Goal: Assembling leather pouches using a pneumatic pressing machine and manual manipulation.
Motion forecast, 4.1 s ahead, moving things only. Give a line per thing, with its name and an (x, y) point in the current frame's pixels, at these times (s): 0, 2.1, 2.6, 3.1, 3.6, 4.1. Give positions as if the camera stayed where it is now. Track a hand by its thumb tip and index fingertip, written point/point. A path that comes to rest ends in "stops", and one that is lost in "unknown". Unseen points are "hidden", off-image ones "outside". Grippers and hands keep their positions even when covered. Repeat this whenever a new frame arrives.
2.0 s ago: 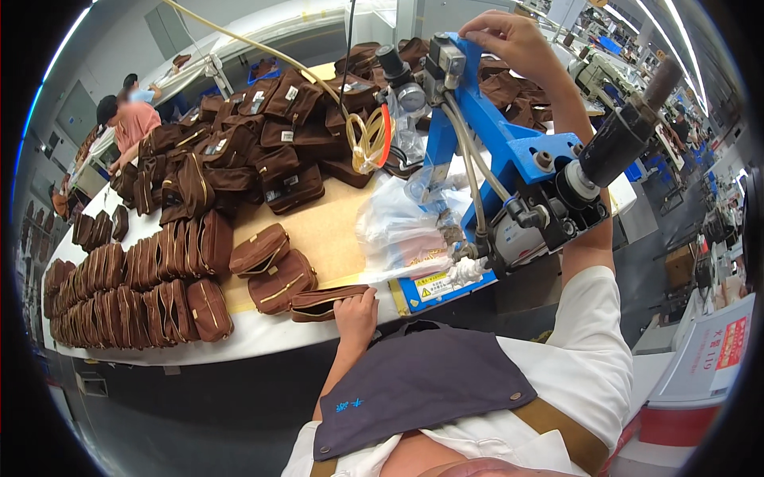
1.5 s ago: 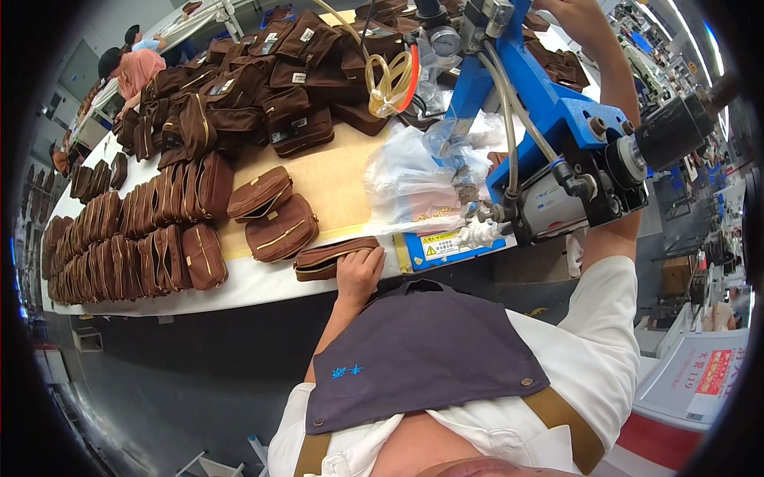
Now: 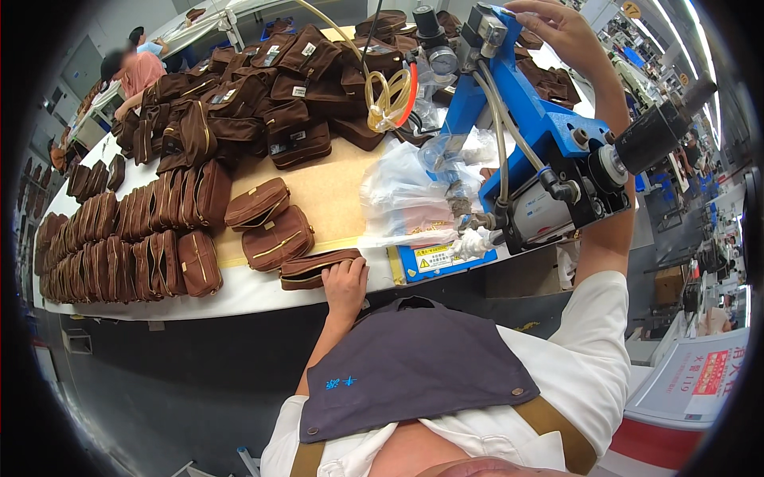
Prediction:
brown leather zip pouch: (319, 270) hidden (321, 266) (316, 265) (332, 250) (372, 231)
right hand: (524, 19)/(516, 10) (524, 15)/(522, 13) (515, 6)/(516, 10) (516, 10)/(515, 14) (550, 203)/(548, 196) (406, 262)/(401, 254)

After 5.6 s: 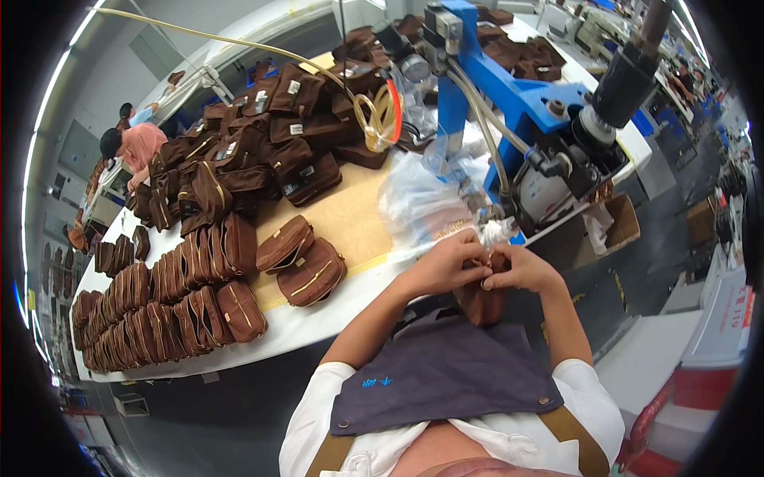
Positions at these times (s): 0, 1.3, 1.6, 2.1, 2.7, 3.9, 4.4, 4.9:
brown leather zip pouch: (482, 292) (500, 258) (500, 259) (503, 263) (566, 271) (610, 159) (607, 164) hidden
brown leather zip pouch: (313, 274) (313, 274) (313, 274) (313, 274) (313, 274) (313, 274) (308, 270) (329, 288)
left hand: (486, 275)/(484, 266) (511, 222)/(507, 225) (510, 221)/(508, 225) (509, 235)/(502, 230) (550, 251)/(546, 246) (440, 327)/(431, 322) (314, 290)/(303, 276) (315, 285)/(318, 277)
right hand: (484, 287)/(489, 271) (518, 247)/(513, 221) (519, 246)/(514, 218) (519, 242)/(515, 229) (546, 276)/(544, 236) (603, 170)/(607, 160) (501, 209)/(499, 204) (444, 235)/(444, 231)

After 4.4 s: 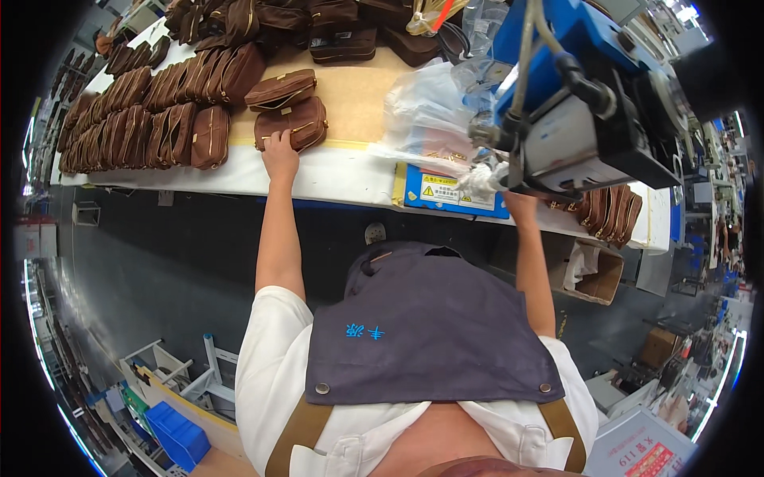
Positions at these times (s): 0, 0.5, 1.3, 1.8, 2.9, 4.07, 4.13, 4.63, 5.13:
brown leather zip pouch: (291, 125) (296, 147) (308, 145) (305, 147) (301, 152) (311, 138) (311, 139) (308, 145) (308, 156)
left hand: (287, 148)/(285, 130) (287, 139)/(293, 133) (358, 153)/(356, 150) (356, 159)/(356, 154) (284, 168)/(293, 160) (310, 156)/(310, 139) (312, 156)/(312, 139) (329, 163)/(327, 141) (355, 167)/(349, 157)
right hand: (506, 179)/(507, 172) (437, 164)/(440, 160) (618, 109)/(613, 101) outside outside outside outside outside (600, 154)/(607, 144)

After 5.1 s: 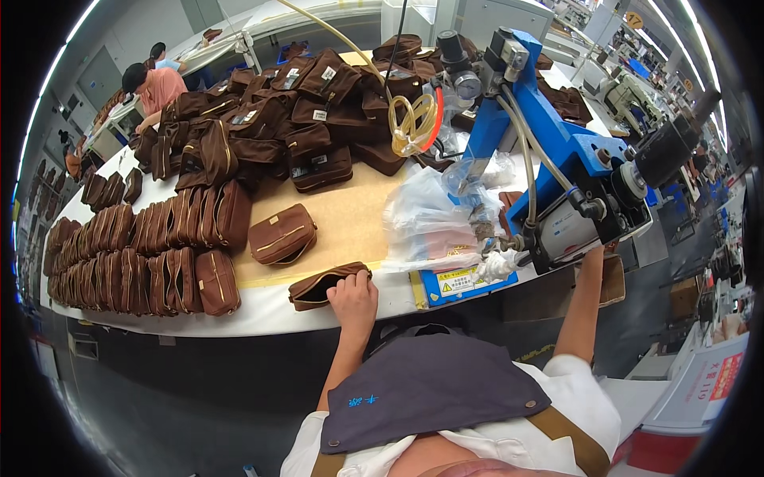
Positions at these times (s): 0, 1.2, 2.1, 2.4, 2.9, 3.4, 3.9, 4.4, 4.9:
brown leather zip pouch: (328, 286) (347, 300) (511, 314) (515, 299) (506, 295) (503, 295) (493, 302) (483, 297) (589, 301)
left hand: (371, 284)/(363, 277) (383, 289)/(378, 281) (500, 295)/(496, 287) (500, 254)/(492, 258) (500, 248)/(496, 252) (500, 247)/(496, 253) (505, 246)/(501, 252) (485, 245)/(475, 246) (280, 251)/(273, 226)
right hand: (569, 189)/(572, 177) (389, 286)/(390, 279) (497, 312)/(498, 288) (504, 276)/(502, 261) (508, 271)/(501, 261) (510, 268)/(502, 258) (513, 267)/(503, 255) (495, 282)/(509, 264) (597, 298)/(604, 286)

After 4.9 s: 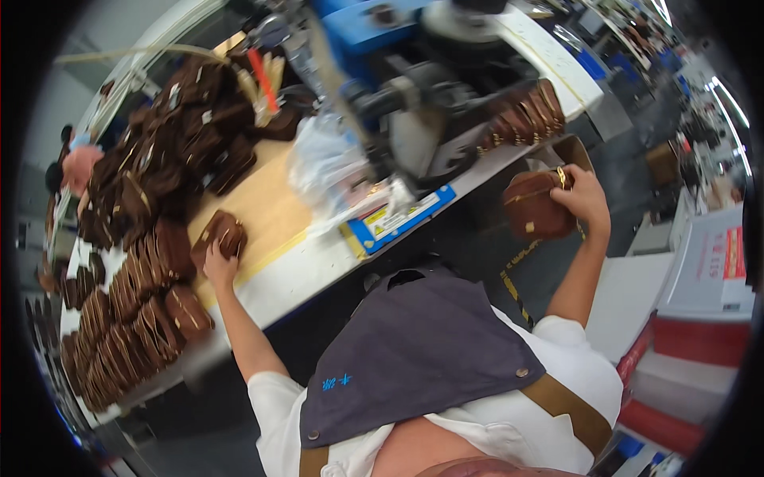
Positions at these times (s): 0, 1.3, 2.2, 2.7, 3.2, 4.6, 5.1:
brown leather zip pouch: (538, 205) (558, 88) (554, 102) (554, 102) hidden hidden hidden
brown leather zip pouch: (220, 242) (270, 289) (277, 250) (259, 253) (278, 253) (282, 257) (281, 260)
left hand: (230, 258)/(214, 239) (256, 282)/(250, 275) (320, 262)/(308, 256) (265, 259)/(263, 256) (321, 242)/(304, 240) (328, 246)/(327, 244) (327, 249)/(312, 238)
right hand: (557, 192)/(563, 175) (557, 114)/(560, 102) (384, 167)/(378, 157) (354, 137)/(348, 128) (429, 3)/outside outside outside

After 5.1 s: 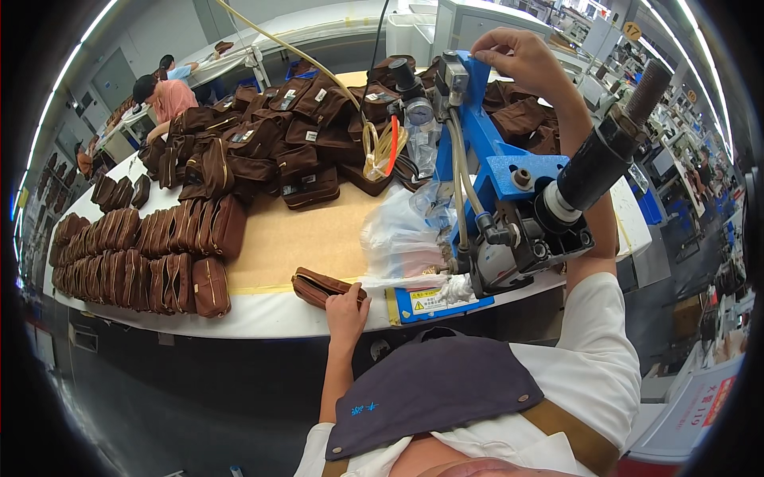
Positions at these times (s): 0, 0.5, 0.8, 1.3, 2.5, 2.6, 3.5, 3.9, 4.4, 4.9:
brown leather zip pouch: (327, 290) (320, 290) (319, 293) (321, 309) (333, 311) (337, 312) (473, 327) (472, 313) (467, 313) (516, 336)
left hand: (367, 300)/(359, 285) (343, 310)/(336, 308) (332, 306)/(322, 285) (334, 308)/(330, 294) (371, 322)/(370, 316) (373, 322)/(372, 317) (467, 301)/(463, 298) (470, 273)/(467, 274) (465, 274)/(462, 277) (425, 312)/(421, 319)
right hand: (480, 54)/(474, 48) (481, 52)/(474, 46) (482, 54)/(480, 54) (537, 243)/(535, 238) (379, 320)/(378, 310) (381, 322)/(379, 311) (472, 329)/(478, 305) (476, 303)/(476, 281) (472, 305)/(470, 283) (533, 308)/(523, 324)

